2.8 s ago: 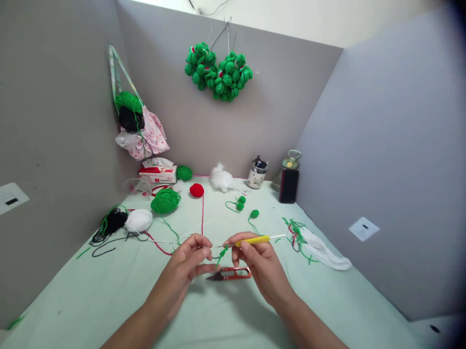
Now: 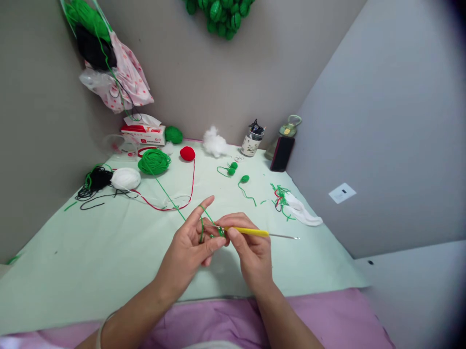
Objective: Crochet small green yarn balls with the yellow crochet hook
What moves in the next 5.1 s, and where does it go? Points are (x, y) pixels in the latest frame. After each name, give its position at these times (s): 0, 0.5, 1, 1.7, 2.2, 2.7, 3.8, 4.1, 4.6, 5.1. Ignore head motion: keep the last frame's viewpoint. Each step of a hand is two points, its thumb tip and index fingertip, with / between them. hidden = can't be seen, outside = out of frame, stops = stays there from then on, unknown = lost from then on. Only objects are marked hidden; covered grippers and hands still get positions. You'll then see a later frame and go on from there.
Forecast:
yellow crochet hook: (253, 232) (251, 236) (263, 232) (251, 231) (263, 252) (257, 265) (264, 230) (243, 280) (263, 239) (271, 230)
small green crochet piece with working yarn: (221, 232) (221, 234) (212, 228) (220, 235) (216, 235) (218, 235) (222, 233) (218, 232) (224, 237) (218, 232)
left hand: (228, 238)/(212, 196) (224, 228)/(216, 205) (217, 225)/(218, 207) (226, 236)/(224, 213) (217, 227)/(216, 211) (220, 232)/(224, 217) (223, 231)/(225, 219) (222, 231)/(220, 210) (227, 238)/(228, 223) (220, 229)/(222, 219)
right hand: (229, 229)/(219, 226) (226, 231)/(217, 227) (241, 227)/(231, 224) (232, 228)/(222, 228) (237, 246)/(221, 239) (233, 246)/(220, 236) (245, 229)/(233, 229) (227, 251)/(212, 243) (239, 234)/(227, 232) (251, 228)/(240, 229)

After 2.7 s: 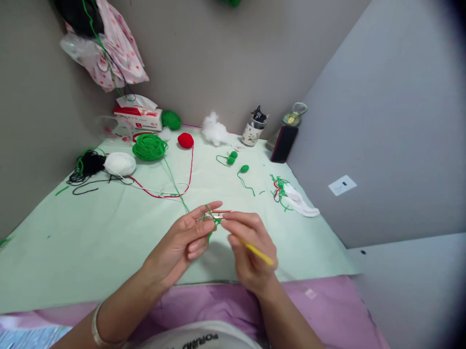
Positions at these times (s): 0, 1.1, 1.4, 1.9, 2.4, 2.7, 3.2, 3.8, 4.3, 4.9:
yellow crochet hook: (256, 252) (265, 217) (241, 266) (264, 226) (273, 218) (266, 215) (275, 226) (277, 230) (267, 221) (274, 230)
left hand: (219, 218)/(223, 204) (222, 218)/(223, 206) (221, 217)/(218, 197) (226, 225)/(227, 210) (219, 216)/(220, 206) (220, 216)/(222, 206) (220, 218)/(224, 205) (218, 215)/(221, 204) (223, 221)/(226, 207) (220, 218)/(219, 219)
right hand: (232, 233)/(219, 222) (244, 217)/(232, 216) (225, 238)/(210, 229) (239, 221)/(225, 219) (251, 215)/(239, 215) (249, 215)/(234, 217) (250, 221)/(236, 218) (249, 221)/(238, 216) (245, 219)/(238, 217) (246, 224)/(238, 223)

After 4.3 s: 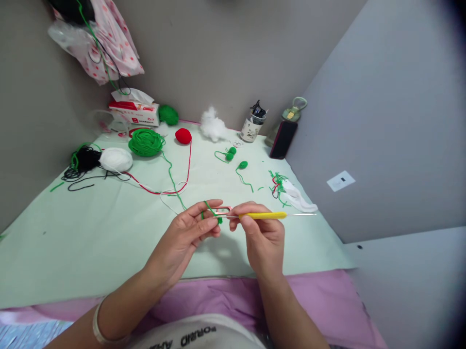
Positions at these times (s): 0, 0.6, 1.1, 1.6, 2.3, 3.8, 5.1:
yellow crochet hook: (265, 216) (272, 225) (272, 225) (270, 229) (269, 213) (246, 269) (237, 264)
left hand: (221, 216)/(224, 203) (218, 214)/(217, 215) (218, 214)/(218, 215) (221, 216)/(221, 217) (224, 219)/(222, 197) stops
right hand: (243, 215)/(236, 213) (244, 219)/(236, 219) (243, 219)/(236, 218) (239, 222)/(232, 220) (250, 212)/(238, 216) (225, 236)/(209, 230) (223, 229)/(214, 221)

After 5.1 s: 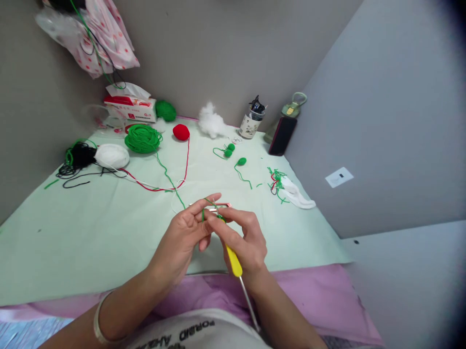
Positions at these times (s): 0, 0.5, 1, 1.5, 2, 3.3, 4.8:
yellow crochet hook: (234, 260) (269, 213) (265, 213) (268, 210) (259, 211) (264, 228) (254, 205)
left hand: (224, 216)/(221, 195) (217, 215)/(221, 203) (223, 213)/(223, 199) (222, 218)/(226, 207) (222, 215)/(224, 205) (219, 213)/(223, 204) (221, 216)/(221, 201)
right hand: (220, 226)/(210, 217) (251, 209)/(242, 211) (246, 209)/(237, 212) (252, 208)/(241, 213) (241, 209)/(230, 211) (238, 218)/(228, 211) (245, 202)/(235, 208)

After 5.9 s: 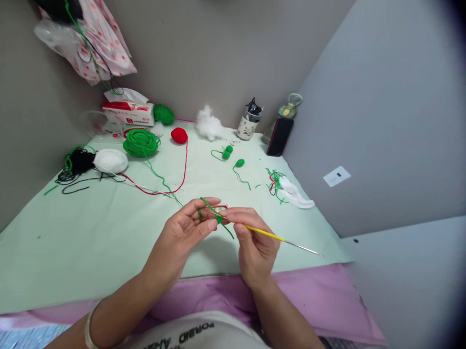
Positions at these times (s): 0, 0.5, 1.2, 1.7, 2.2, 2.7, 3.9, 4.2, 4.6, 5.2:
yellow crochet hook: (265, 233) (266, 229) (259, 223) (260, 218) (247, 252) (257, 228) (231, 252) (249, 225) (264, 216) (242, 250)
small green crochet piece with working yarn: (219, 219) (214, 221) (218, 219) (211, 216) (212, 218) (218, 220) (204, 215) (212, 218) (207, 213) (207, 217)
left hand: (219, 218)/(220, 202) (216, 218)/(214, 199) (220, 216)/(221, 202) (213, 213)/(214, 197) (213, 213)/(213, 195) (222, 217)/(220, 201) (216, 213)/(219, 200) (216, 215)/(217, 198) (211, 212)/(215, 204) (209, 213)/(207, 190)
right hand: (235, 222)/(225, 220) (239, 225)/(225, 218) (230, 218)/(218, 215) (238, 215)/(226, 216) (222, 231)/(210, 222) (225, 222)/(215, 216) (219, 228)/(205, 219) (226, 217)/(213, 214) (239, 212)/(228, 210) (218, 229)/(203, 221)

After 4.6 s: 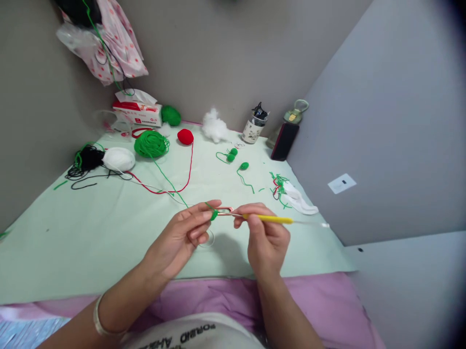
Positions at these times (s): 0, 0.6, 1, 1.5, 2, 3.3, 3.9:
yellow crochet hook: (271, 219) (248, 252) (255, 220) (263, 217) (267, 219) (267, 222) (261, 240)
left hand: (218, 213)/(222, 205) (216, 214)/(213, 191) (221, 216)/(221, 197) (213, 210)/(216, 197) (213, 210)/(214, 199) (213, 213)/(214, 199) (221, 218)/(215, 189)
right hand: (246, 214)/(235, 212) (225, 230)/(211, 222) (233, 215)/(221, 215) (241, 212)/(231, 213) (247, 214)/(236, 213) (244, 216)/(231, 216) (233, 224)/(225, 220)

